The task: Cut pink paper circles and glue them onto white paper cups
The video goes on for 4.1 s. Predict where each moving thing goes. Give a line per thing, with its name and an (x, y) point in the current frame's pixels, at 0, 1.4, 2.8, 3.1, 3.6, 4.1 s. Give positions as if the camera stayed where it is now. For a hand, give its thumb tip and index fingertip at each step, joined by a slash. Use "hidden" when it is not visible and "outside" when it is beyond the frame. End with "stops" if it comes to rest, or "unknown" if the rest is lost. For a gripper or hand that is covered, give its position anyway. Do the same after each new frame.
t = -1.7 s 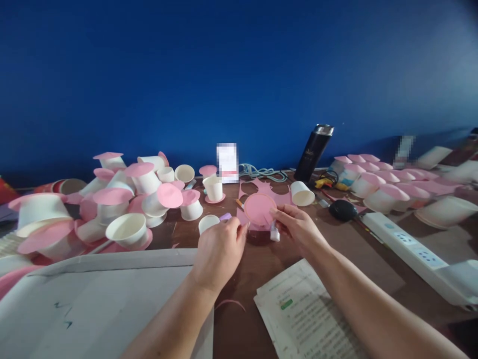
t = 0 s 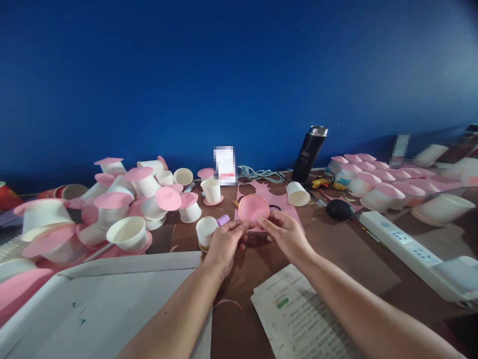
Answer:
pink paper circle: (253, 209) (259, 215) (262, 218) (260, 218) (262, 219) (262, 211)
left hand: (252, 221)/(253, 224) (256, 225)/(256, 232) (258, 227)/(258, 234) (256, 226)/(255, 232) (260, 228)/(255, 240) (264, 232)/(261, 230)

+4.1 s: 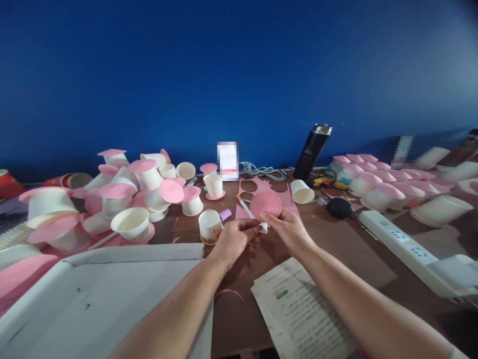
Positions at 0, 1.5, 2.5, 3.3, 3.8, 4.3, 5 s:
pink paper circle: (266, 205) (264, 213) (267, 204) (253, 205) stops
purple and white glue stick: (264, 225) (264, 225) (264, 225) (268, 216) (270, 206) (274, 211) (270, 218)
white paper cup: (210, 225) (210, 225) hidden (211, 226) (236, 233) (247, 236) (246, 233)
left hand: (266, 226)/(263, 224) (259, 222)/(257, 227) (227, 210)/(232, 196) (215, 230)/(212, 202) (243, 238)/(239, 220) (254, 241)/(249, 226) (253, 241)/(247, 226)
right hand: (261, 213)/(262, 218) (262, 214)/(259, 216) (275, 203)/(273, 196) (257, 218)/(268, 204) (274, 206)/(268, 209) (264, 218)/(266, 216) (260, 229)/(263, 223)

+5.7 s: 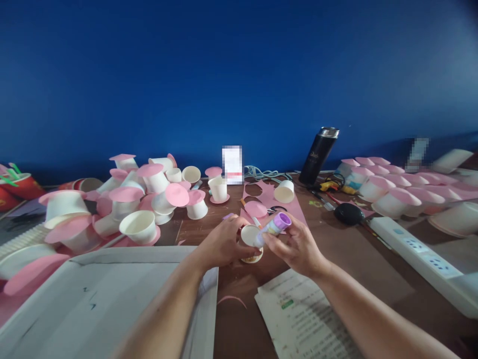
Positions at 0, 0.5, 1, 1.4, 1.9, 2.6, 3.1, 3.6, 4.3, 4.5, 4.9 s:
purple and white glue stick: (273, 227) (281, 227) (276, 224) (265, 230) (264, 228) (263, 227) (268, 224) (282, 217) (276, 220) (276, 222) (273, 226)
left hand: (258, 251)/(251, 233) (263, 256)/(255, 236) (262, 254)/(253, 235) (261, 254)/(253, 236) (260, 254)/(254, 235) (261, 253)/(255, 234) (262, 255)/(255, 234) (259, 261)/(261, 235) (260, 253)/(251, 233) stops
right hand: (265, 234)/(270, 234) (274, 226)/(277, 232) (267, 230)/(275, 231) (261, 237)/(260, 231) (258, 235)/(261, 232) (259, 233)/(262, 231) (261, 230)/(264, 225) (277, 219)/(276, 217) (269, 224)/(274, 224) (268, 226)/(272, 225) (264, 233)/(269, 230)

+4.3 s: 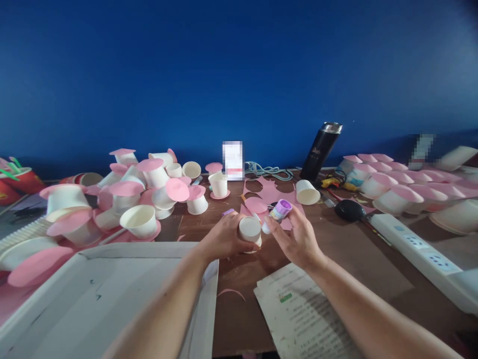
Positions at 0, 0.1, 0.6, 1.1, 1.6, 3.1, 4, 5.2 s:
right hand: (269, 219)/(274, 220) (268, 222)/(272, 220) (264, 228)/(269, 225) (267, 223)/(272, 221) (265, 226)/(270, 223) stops

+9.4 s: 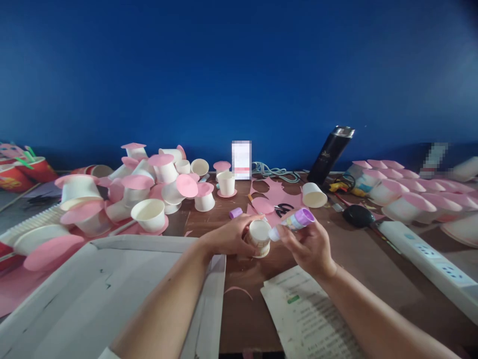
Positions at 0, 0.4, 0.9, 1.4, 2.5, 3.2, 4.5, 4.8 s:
right hand: (279, 226)/(285, 226) (272, 230)/(280, 228) (271, 232)/(278, 229) (278, 226)/(283, 226) (279, 227)/(284, 225) (282, 225)/(287, 227) (277, 228)/(281, 226) (277, 225)/(284, 229)

